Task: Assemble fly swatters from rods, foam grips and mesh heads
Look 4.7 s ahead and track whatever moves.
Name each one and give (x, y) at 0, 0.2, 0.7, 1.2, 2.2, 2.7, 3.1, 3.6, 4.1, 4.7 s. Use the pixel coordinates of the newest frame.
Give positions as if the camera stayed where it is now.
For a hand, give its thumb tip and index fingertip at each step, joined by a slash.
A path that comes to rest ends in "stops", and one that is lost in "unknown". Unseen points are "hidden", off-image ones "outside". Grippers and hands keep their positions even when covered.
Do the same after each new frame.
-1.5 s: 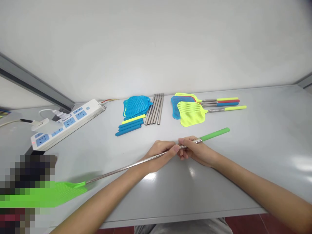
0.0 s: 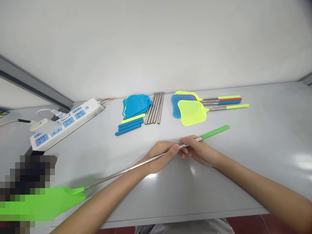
left hand: (179, 146)/(176, 162) (176, 144)/(170, 162) (169, 143)/(162, 160) (168, 142)/(162, 159) (175, 142)/(166, 157) (178, 146)/(167, 157) (179, 148)/(170, 159) (182, 148)/(184, 161) stops
right hand: (180, 139)/(189, 153) (180, 138)/(192, 152) (183, 138)/(195, 150) (185, 135)/(196, 148) (184, 134)/(193, 147) (184, 134)/(192, 147) (181, 137)/(187, 154) (178, 141)/(184, 158) stops

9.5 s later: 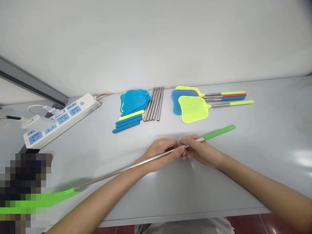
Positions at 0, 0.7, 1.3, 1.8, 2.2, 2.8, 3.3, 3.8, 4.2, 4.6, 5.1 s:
green telescopic fly swatter: (134, 166) (135, 166) (136, 165) (136, 164) (134, 166) (130, 167) (129, 165) (130, 160) (128, 164) (126, 167) (126, 175)
left hand: (184, 149)/(183, 158) (183, 149)/(183, 157) (184, 149)/(181, 158) (184, 149)/(184, 158) (181, 148)/(185, 161) (174, 146)/(168, 162) (171, 143)/(163, 160) (166, 140)/(159, 158) (164, 142)/(157, 158) (175, 146)/(167, 160) (179, 151)/(185, 163)

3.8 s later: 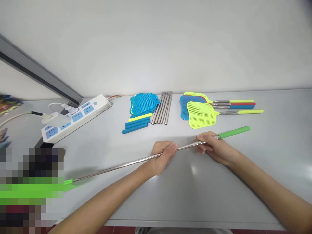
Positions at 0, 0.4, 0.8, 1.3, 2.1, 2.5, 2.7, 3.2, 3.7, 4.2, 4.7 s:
green telescopic fly swatter: (140, 161) (138, 163) (136, 167) (135, 174) (131, 176) (131, 170) (131, 167) (133, 161) (133, 161) (132, 164) (130, 159)
left hand: (175, 143)/(167, 160) (174, 145)/(166, 161) (185, 150)/(175, 163) (188, 155)/(193, 168) (187, 154)/(196, 165) (182, 151)/(173, 166) (179, 148)/(169, 163) (174, 143)/(164, 159) (174, 142)/(163, 156) (184, 148)/(175, 161) (178, 143)/(169, 159)
right hand: (196, 137)/(209, 151) (197, 136)/(211, 150) (192, 139)/(202, 158) (186, 148)/(194, 166) (187, 147)/(199, 162) (189, 144)/(201, 160) (191, 142)/(203, 158) (197, 135)/(207, 150) (197, 133)/(206, 149) (189, 142)/(193, 163) (189, 139)/(196, 158)

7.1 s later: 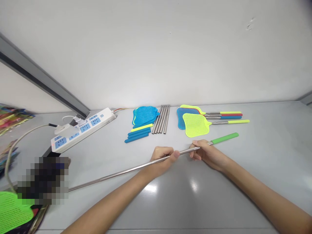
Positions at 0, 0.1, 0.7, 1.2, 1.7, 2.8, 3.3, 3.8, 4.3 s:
green telescopic fly swatter: (135, 168) (135, 171) (135, 167) (137, 164) (137, 158) (141, 162) (142, 169) (146, 158) (150, 160)
left hand: (179, 152)/(166, 162) (180, 154)/(168, 164) (176, 148)/(167, 164) (172, 147)/(163, 163) (167, 145)/(159, 160) (169, 146)/(161, 161) (177, 153)/(166, 163) (170, 146)/(160, 160) (172, 149)/(164, 162)
right hand: (192, 141)/(191, 158) (190, 144)/(190, 161) (193, 143)/(199, 157) (197, 140)/(203, 153) (201, 135)/(207, 149) (207, 126)/(208, 138) (190, 144)/(198, 161) (196, 139)/(208, 153) (199, 138)/(211, 154)

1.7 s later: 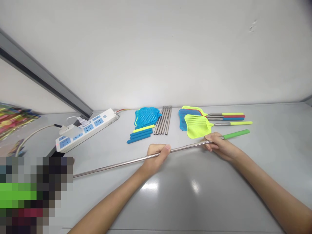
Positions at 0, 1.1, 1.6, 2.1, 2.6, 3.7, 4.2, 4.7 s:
green telescopic fly swatter: (139, 159) (143, 163) (144, 170) (148, 159) (152, 161) (172, 143) (188, 150) (192, 147)
left hand: (169, 146)/(160, 161) (171, 147)/(163, 162) (178, 154)/(168, 164) (172, 147)/(162, 161) (174, 150)/(166, 163) (149, 134)/(162, 145) (169, 144)/(179, 156) (168, 142)/(175, 154)
right hand: (203, 137)/(209, 150) (209, 127)/(210, 140) (192, 145)/(200, 162) (198, 140)/(210, 155) (201, 139)/(213, 155) (235, 125)/(234, 135) (202, 136)/(200, 148) (200, 136)/(198, 145)

